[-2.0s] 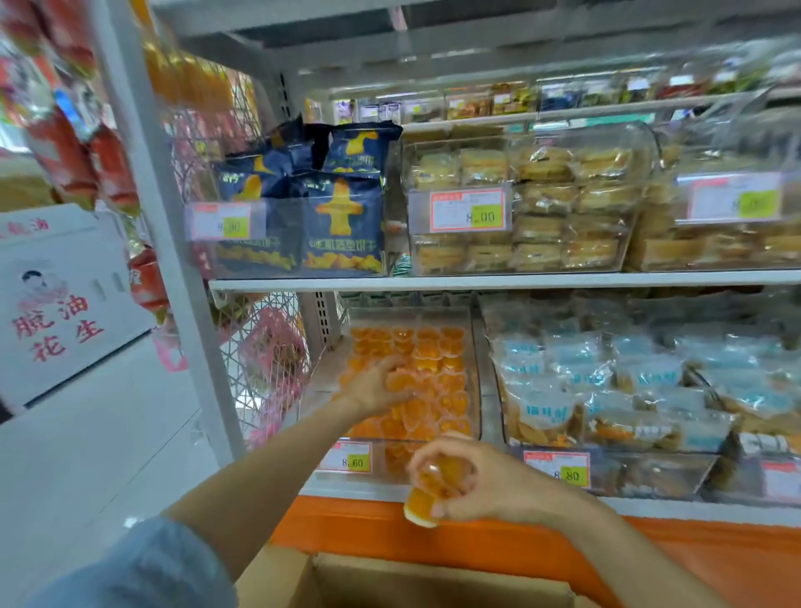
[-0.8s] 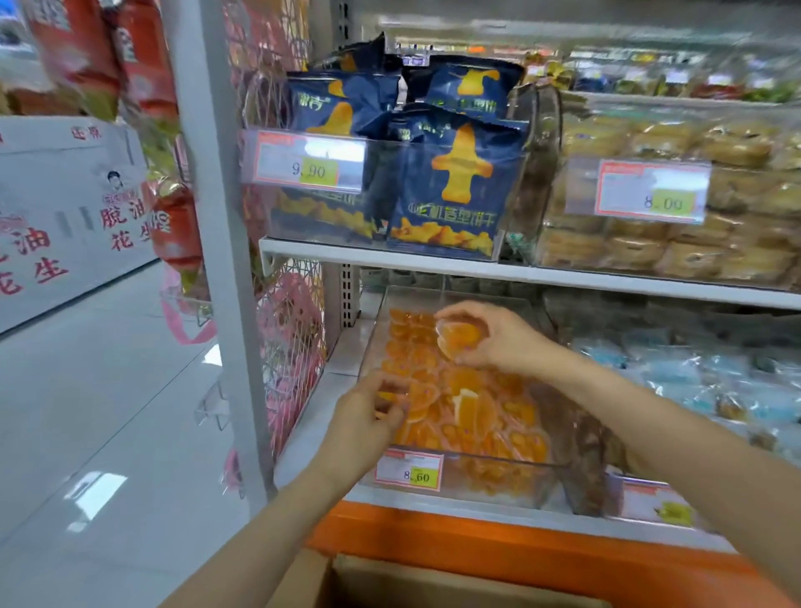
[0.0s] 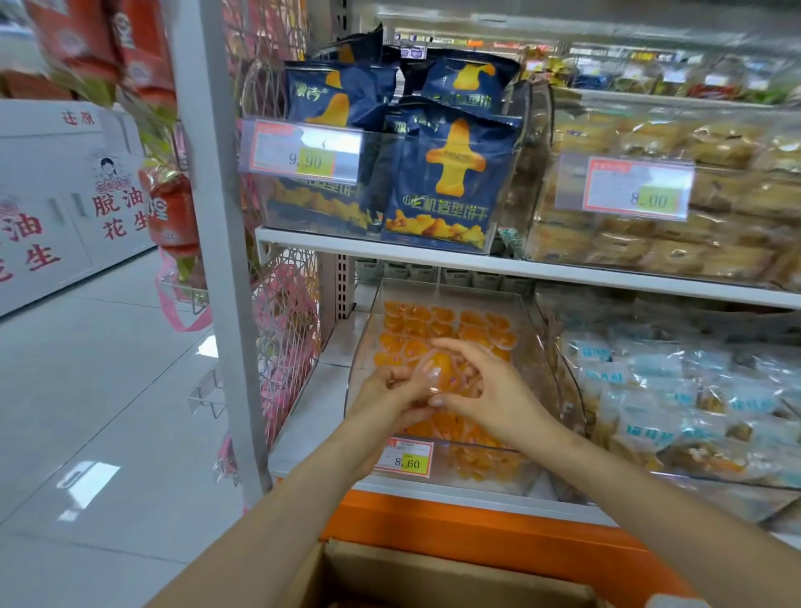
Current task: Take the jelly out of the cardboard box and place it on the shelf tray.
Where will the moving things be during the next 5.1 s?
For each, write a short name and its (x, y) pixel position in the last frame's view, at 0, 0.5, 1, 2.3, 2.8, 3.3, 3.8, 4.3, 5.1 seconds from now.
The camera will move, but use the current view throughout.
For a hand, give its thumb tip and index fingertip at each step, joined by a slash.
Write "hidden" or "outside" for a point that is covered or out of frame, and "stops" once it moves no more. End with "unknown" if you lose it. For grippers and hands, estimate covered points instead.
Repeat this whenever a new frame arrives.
orange heart-shaped jelly cup: (437, 371) (439, 366) (443, 325) (447, 334) stops
orange heart-shaped jelly cup: hidden hidden (406, 384) (418, 383) (415, 384) (422, 380) (427, 381) (412, 352) (424, 325)
orange heart-shaped jelly cup: (464, 402) (464, 402) (464, 402) (464, 402) (464, 402) (469, 404) (453, 396) (442, 390) (442, 394)
left hand: (436, 374)/(427, 376) (426, 362)/(421, 357) (386, 371)/(386, 365) (426, 403)/(425, 349) (403, 405)/(414, 344) (411, 409)/(424, 353) (414, 407)/(437, 356) (408, 373)/(413, 328) (420, 346)/(421, 308)
right hand: (428, 397)/(427, 336) (424, 397)/(432, 344) (437, 344)/(435, 311) (485, 352)/(480, 324) (500, 400)/(489, 388) (509, 404)/(498, 393) (476, 419)/(460, 364) (455, 395)/(451, 368) (457, 399)/(450, 384)

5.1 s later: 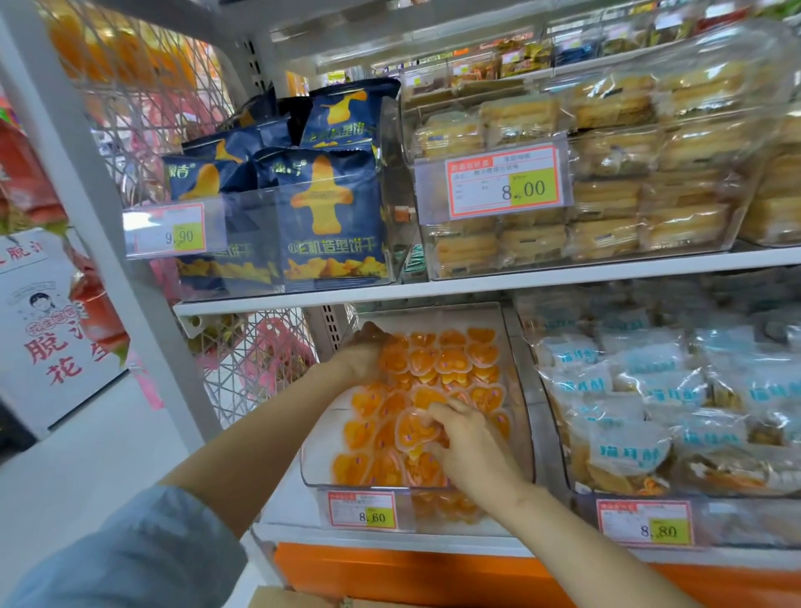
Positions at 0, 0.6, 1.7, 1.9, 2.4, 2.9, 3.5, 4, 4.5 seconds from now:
orange heart-shaped jelly cup: (417, 429) (413, 433) (367, 348) (366, 354) (363, 360) (363, 360) (363, 360) (363, 360) hidden
orange heart-shaped jelly cup: hidden hidden (418, 419) (418, 419) (418, 419) (414, 419) (400, 426) (383, 432) (360, 381)
left hand: (395, 379)/(396, 337) (392, 448)/(391, 440) (310, 407)/(317, 386) (310, 407)/(317, 387) (336, 390)/(339, 370) (425, 441)/(403, 395) (405, 457)/(400, 410) (370, 454)/(369, 415) (291, 432)/(293, 424)
right hand: (424, 435)/(416, 418) (388, 455)/(407, 414) (351, 375)/(358, 346) (354, 378)/(360, 350) (404, 368)/(417, 348) (441, 435)/(410, 413) (407, 455)/(406, 424) (375, 462)/(377, 405) (356, 404)/(353, 361)

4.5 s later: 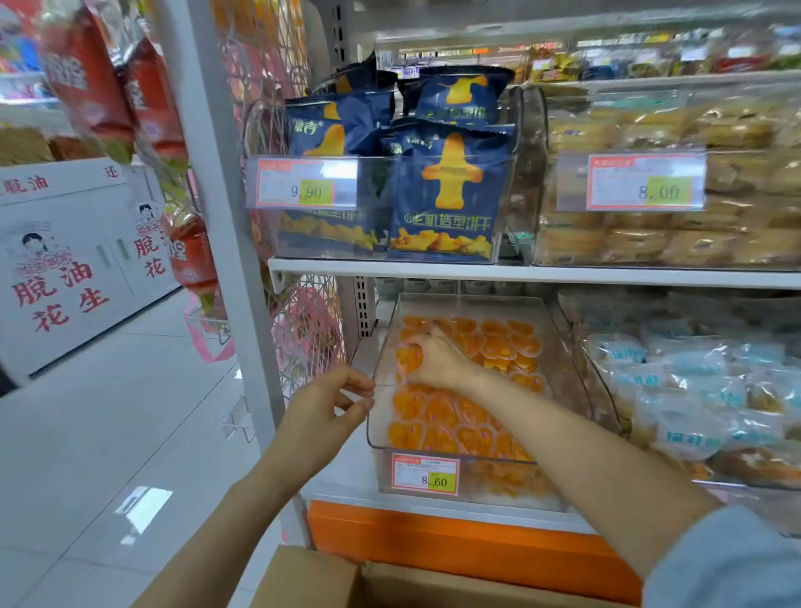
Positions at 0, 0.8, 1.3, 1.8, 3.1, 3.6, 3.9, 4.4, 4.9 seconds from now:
handful of orange jelly cups: hidden hidden hidden outside outside outside (476, 552) (475, 394) (447, 407)
handful of orange jelly cups: hidden hidden hidden outside outside outside (528, 577) (540, 407) (513, 409)
left hand: (370, 394)/(376, 386) (455, 526)/(466, 521) outside outside outside outside unknown
right hand: (405, 378)/(401, 338) (512, 539)/(498, 517) outside outside outside outside unknown

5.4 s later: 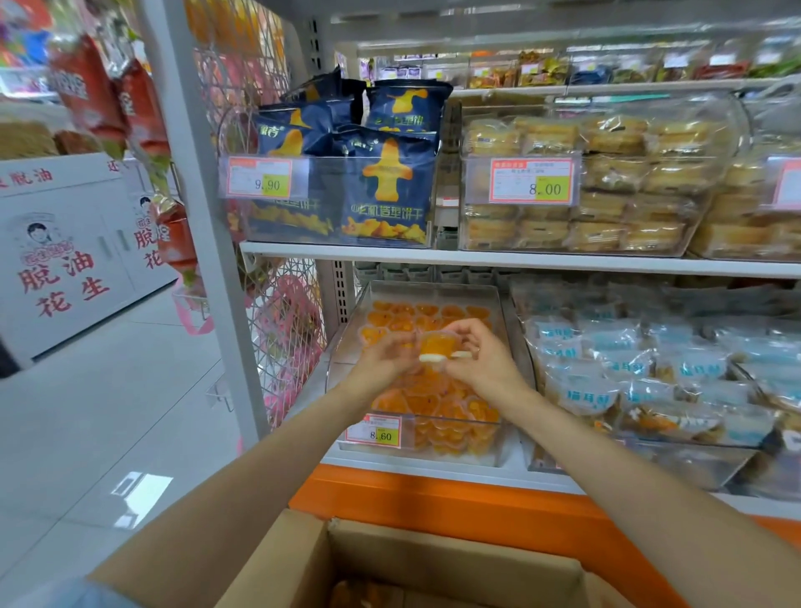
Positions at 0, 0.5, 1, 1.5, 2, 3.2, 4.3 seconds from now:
orange heart-shaped jelly cup: (437, 346) (429, 351) (439, 321) (429, 339) (433, 344) hidden hidden
orange heart-shaped jelly cup: hidden hidden (385, 371) (385, 371) (389, 370) (418, 346) (396, 340)
left hand: (422, 360)/(422, 342) (426, 368)/(423, 340) (373, 348)/(374, 333) (371, 351)/(374, 342) (387, 376)/(392, 345) (418, 362)/(413, 356) (390, 382)/(384, 356)
right hand: (430, 365)/(440, 333) (426, 374)/(434, 348) (429, 339)/(443, 297) (423, 356)/(420, 332) (431, 351)/(422, 334) (420, 359)/(416, 342) (390, 354)/(393, 325)

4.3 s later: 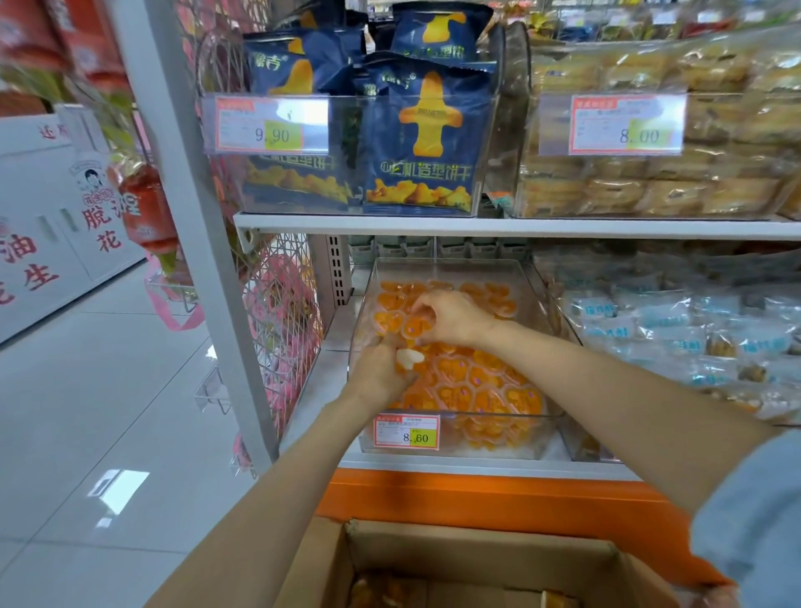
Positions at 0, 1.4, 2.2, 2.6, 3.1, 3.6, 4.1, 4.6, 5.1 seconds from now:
orange heart-shaped jelly cup: hidden (480, 350) (572, 309) (525, 334) (532, 333) (543, 332) (547, 323) (512, 322) (506, 327)
orange heart-shaped jelly cup: hidden hidden (495, 346) (446, 358) (445, 371) (493, 326) (478, 333) stops
left hand: (415, 373)/(404, 343) (472, 349)/(462, 354) (496, 353)/(488, 323) (446, 388)/(453, 325) (449, 398)/(451, 362) (494, 339)/(481, 322) (478, 342)/(468, 320) (481, 342)/(466, 320) (480, 342)/(462, 327)
right hand: (411, 341)/(410, 308) (463, 387)/(457, 330) (551, 336)/(544, 290) (509, 360)/(499, 309) (514, 355)/(507, 305) (523, 356)/(515, 305) (529, 346)/(520, 299) (499, 348)/(498, 309) (498, 348)/(495, 305)

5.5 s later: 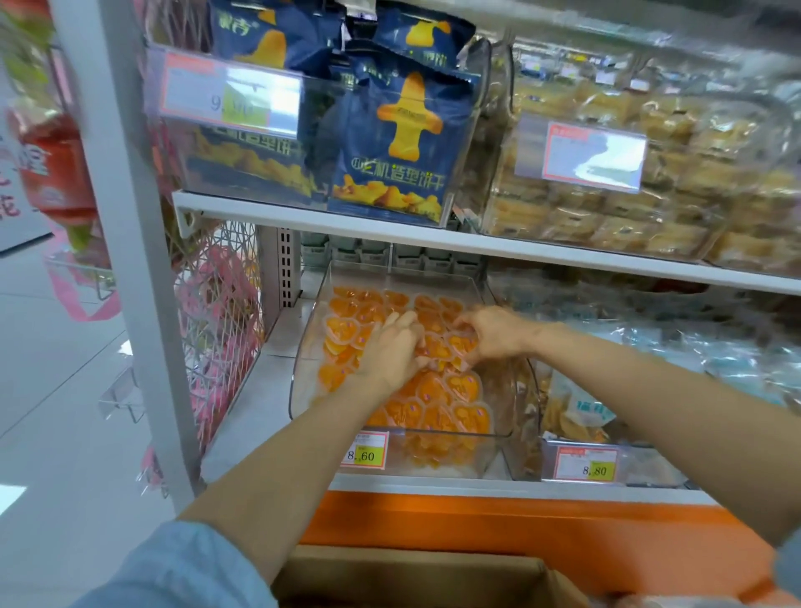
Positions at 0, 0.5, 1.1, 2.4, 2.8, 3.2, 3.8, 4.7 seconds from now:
left hand: (434, 358)/(420, 340) (431, 359)/(421, 336) (399, 354)/(399, 332) (381, 359)/(380, 337) (414, 572)/(416, 544) outside outside outside
right hand: (454, 366)/(450, 316) (455, 361)/(457, 328) (438, 368)/(426, 318) (467, 336)/(455, 309) (480, 590)/(454, 566) outside outside outside

